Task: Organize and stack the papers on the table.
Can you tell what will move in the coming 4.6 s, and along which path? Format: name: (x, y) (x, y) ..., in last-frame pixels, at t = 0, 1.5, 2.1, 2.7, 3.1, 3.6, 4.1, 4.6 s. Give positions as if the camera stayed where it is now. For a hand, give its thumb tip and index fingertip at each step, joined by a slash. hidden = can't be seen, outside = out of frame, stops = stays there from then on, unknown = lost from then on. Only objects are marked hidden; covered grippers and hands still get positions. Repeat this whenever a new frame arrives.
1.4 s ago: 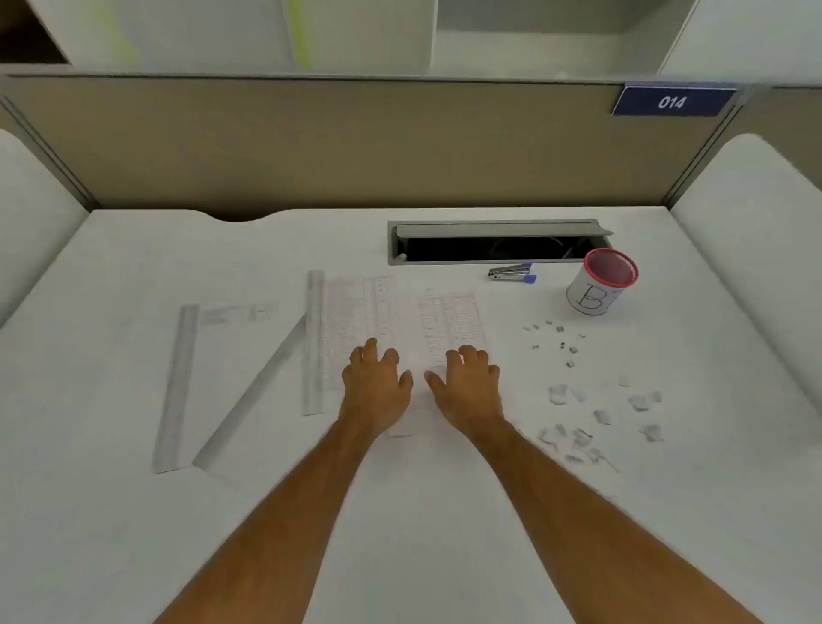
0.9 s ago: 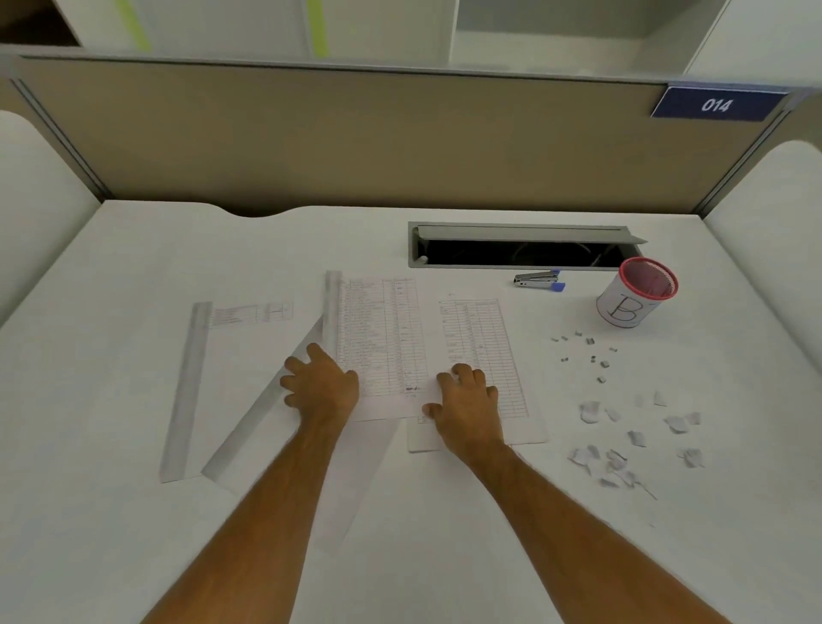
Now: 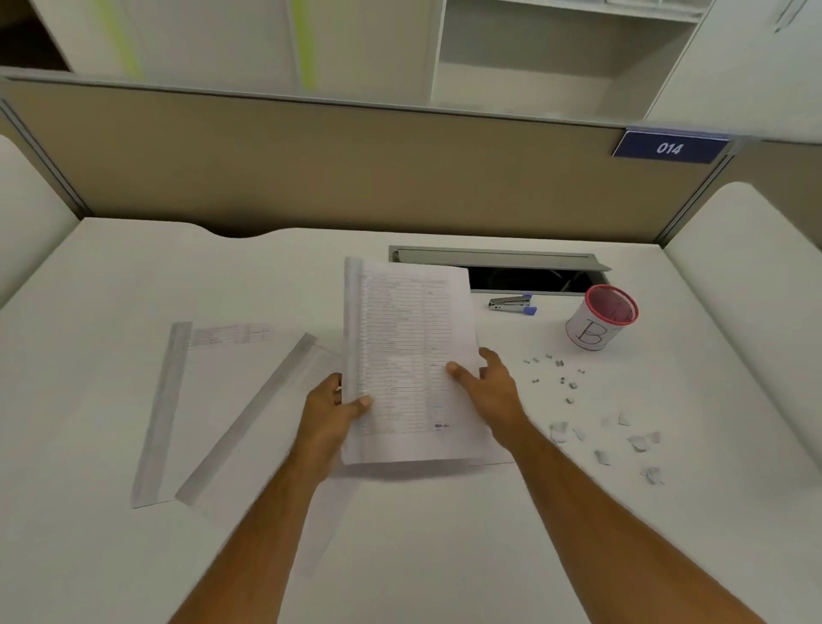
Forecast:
printed table sheet: (414, 363) (438, 386) (406, 367) (315, 441) (314, 450) (308, 455) (302, 438) (280, 384)
left hand: (372, 397)/(364, 375) (397, 413)/(390, 391) (358, 360)/(326, 351) (257, 418)/(265, 416) (274, 416)/(239, 396) (288, 422)/(241, 399) (273, 409)/(267, 398) (233, 377)/(234, 361)
right hand: (448, 362)/(470, 349) (459, 370)/(487, 364) (444, 373)/(445, 356) (368, 437)/(365, 423) (364, 446)/(378, 447) (356, 456)/(376, 460) (357, 432)/(380, 443) (332, 365)/(340, 374)

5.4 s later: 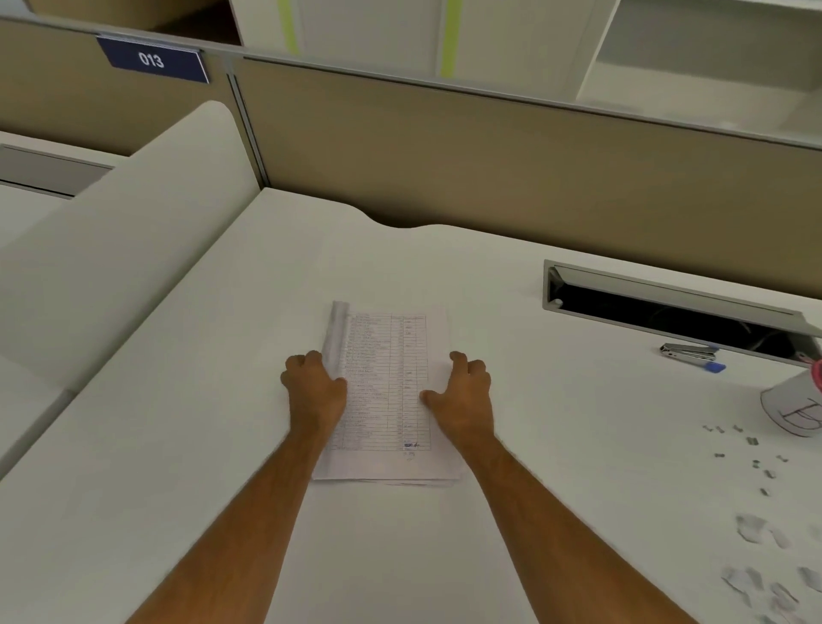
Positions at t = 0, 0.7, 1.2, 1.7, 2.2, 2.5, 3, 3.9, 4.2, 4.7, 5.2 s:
printed table sheet: (385, 392) (392, 391) (483, 360) (649, 332) (651, 361) (662, 352) (635, 348) (647, 393) (639, 387) (625, 387) (664, 332)
left hand: (342, 380)/(322, 365) (352, 373)/(340, 367) (442, 353)/(439, 331) (586, 331)/(578, 312) (606, 350)/(587, 316) (613, 328)/(623, 311) (573, 340)/(572, 322) (542, 377)/(538, 358) (541, 381)/(538, 363) (556, 347)/(524, 356) (600, 312)/(602, 303)
right hand: (421, 391)/(454, 355) (420, 397)/(452, 362) (527, 363)/(540, 344) (699, 350)/(719, 330) (699, 382)/(716, 354) (704, 378)/(716, 354) (694, 384)/(693, 360) (664, 360)/(666, 341) (663, 352)/(668, 339) (688, 367)/(685, 353) (704, 364)/(735, 339)

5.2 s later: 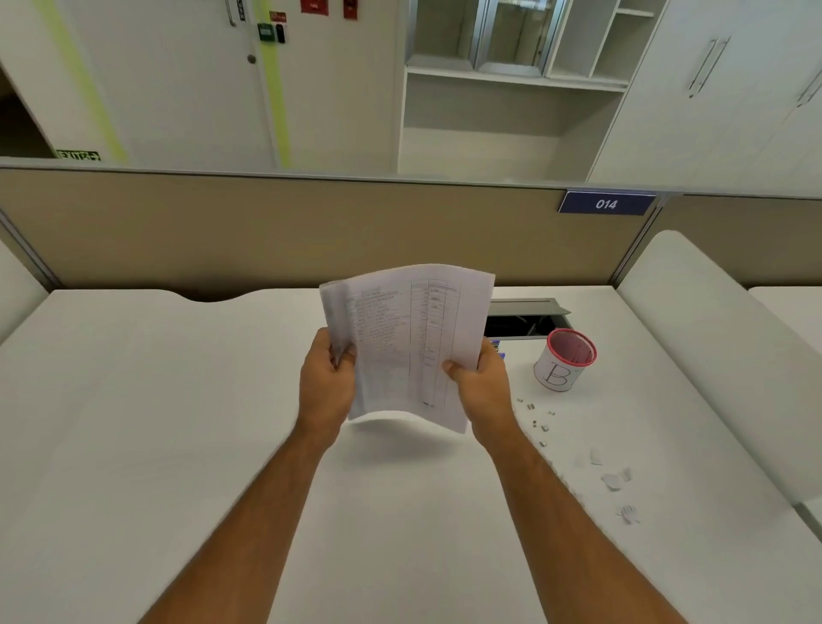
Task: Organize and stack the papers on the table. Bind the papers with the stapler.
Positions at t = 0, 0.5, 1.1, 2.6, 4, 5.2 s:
printed table sheet: (408, 344) (412, 381) (407, 464) (402, 424) (405, 507) (409, 533)
blue and silver stapler: (496, 347) (496, 347) (496, 347) (493, 346) (390, 362) (388, 372)
left hand: (356, 340)/(355, 333) (357, 359)/(359, 365) (349, 395)/(356, 394) (367, 360)/(371, 358) (365, 422)/(371, 418) (379, 423)/(368, 410)
right hand: (445, 360)/(457, 335) (454, 376)/(461, 359) (441, 441)/(446, 425) (464, 348)/(480, 347) (398, 331)/(396, 337) (388, 350)/(384, 376)

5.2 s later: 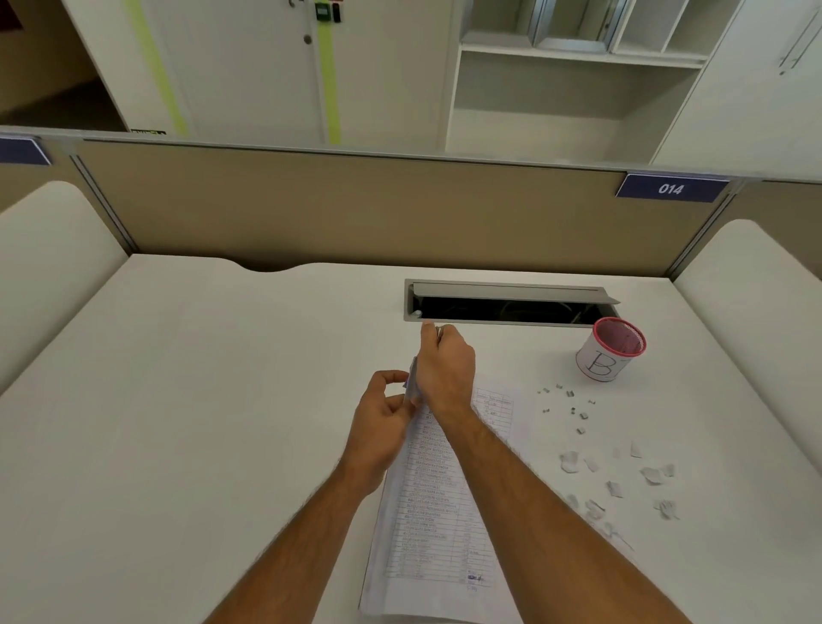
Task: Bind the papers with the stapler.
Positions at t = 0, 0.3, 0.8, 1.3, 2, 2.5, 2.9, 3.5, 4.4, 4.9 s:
printed table sheet: (443, 495) (444, 491) (444, 487) (443, 485) (444, 478) (446, 477) (448, 474) (433, 473) (407, 453) (396, 439)
blue and silver stapler: (430, 345) (436, 331) (436, 332) (434, 335) (439, 328) (438, 322) (439, 321) (444, 335) (490, 370) (520, 333)
left hand: (420, 391)/(410, 378) (421, 392)/(418, 391) (420, 388)/(411, 382) (422, 379)/(397, 352) (425, 386)/(423, 378) (424, 384)/(431, 388) (426, 379)/(437, 388) (411, 389)/(408, 368) (364, 376)/(363, 376) (355, 378)/(358, 377)
right hand: (432, 323)/(426, 348) (437, 308)/(430, 335) (434, 311)/(429, 339) (431, 318)/(425, 343) (433, 312)/(428, 337) (431, 305)/(428, 331) (431, 307)/(429, 330) (472, 291)/(461, 308) (503, 352)/(512, 353) (515, 347)/(518, 343)

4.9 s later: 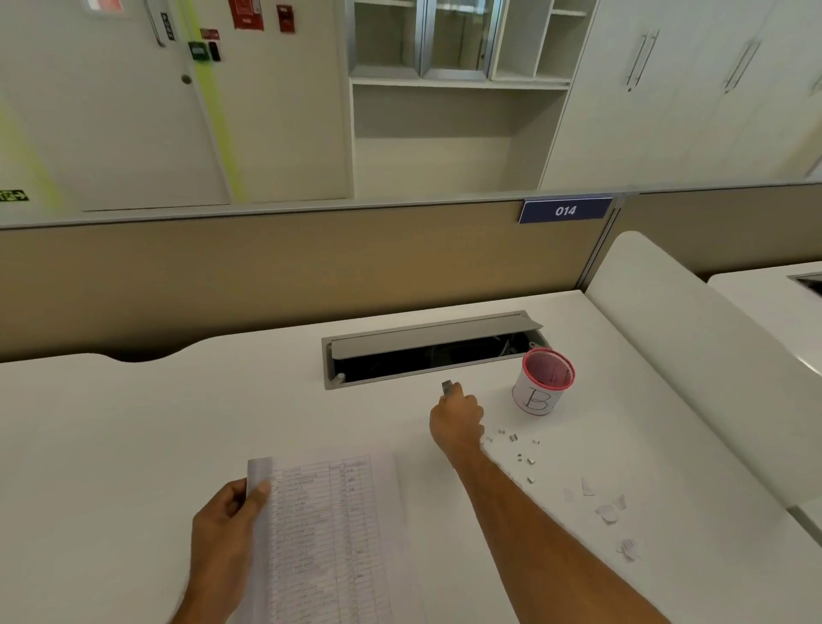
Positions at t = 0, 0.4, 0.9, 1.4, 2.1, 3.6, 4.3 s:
printed table sheet: (329, 553) (353, 535) (359, 534) (356, 543) (347, 602) outside (361, 597)
blue and silver stapler: (450, 390) (451, 384) (446, 387) (462, 408) stops
left hand: (267, 487)/(271, 485) (297, 455)/(298, 461) (309, 440)/(310, 448) (306, 447)/(305, 454) (302, 481)/(307, 481) (314, 509)/(317, 500) (276, 461)/(280, 475)
right hand: (448, 401)/(451, 393) (453, 400)/(461, 380) (456, 396)/(453, 379) (408, 383)/(409, 370) (305, 469)/(302, 467) (312, 495)/(308, 481) (270, 507)/(282, 464)

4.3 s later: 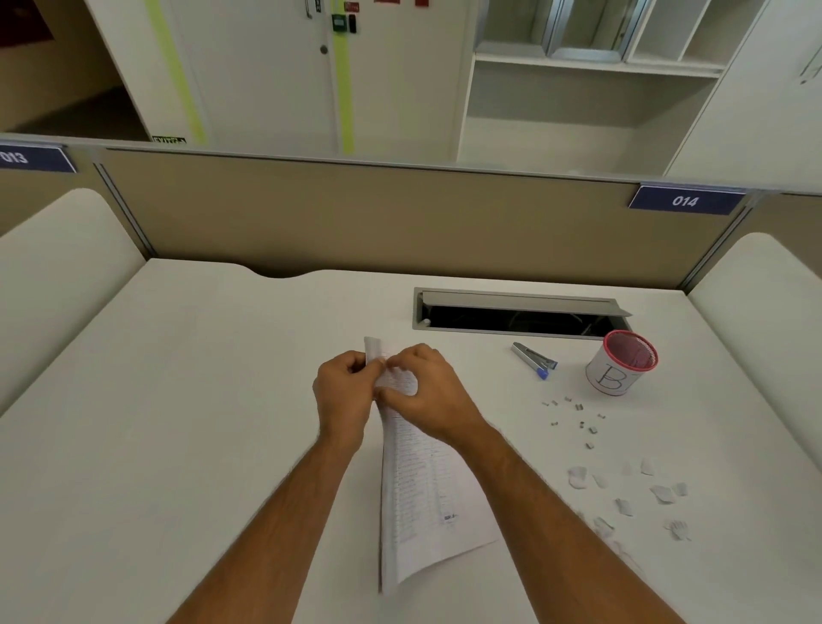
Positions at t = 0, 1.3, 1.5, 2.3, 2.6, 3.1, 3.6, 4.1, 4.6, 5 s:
printed table sheet: (430, 473) (431, 446) (436, 446) (425, 445) (433, 416) (438, 398) (456, 421) (445, 439) (427, 474) (424, 480)
left hand: (380, 358)/(381, 368) (389, 318)/(387, 304) (380, 323)/(385, 325) (393, 328)/(391, 315) (448, 335)/(441, 311) (455, 321)/(447, 293) (421, 321)/(429, 311) (411, 346)/(417, 342) (395, 380)/(409, 383) (381, 395)/(387, 390)
right hand: (374, 385)/(384, 362) (429, 338)/(414, 336) (428, 349)/(417, 348) (434, 349)/(426, 347) (463, 315)/(451, 313) (462, 301)/(446, 293) (443, 316)/(435, 306) (431, 338)/(423, 329) (413, 378)/(405, 378) (422, 400)/(416, 387)

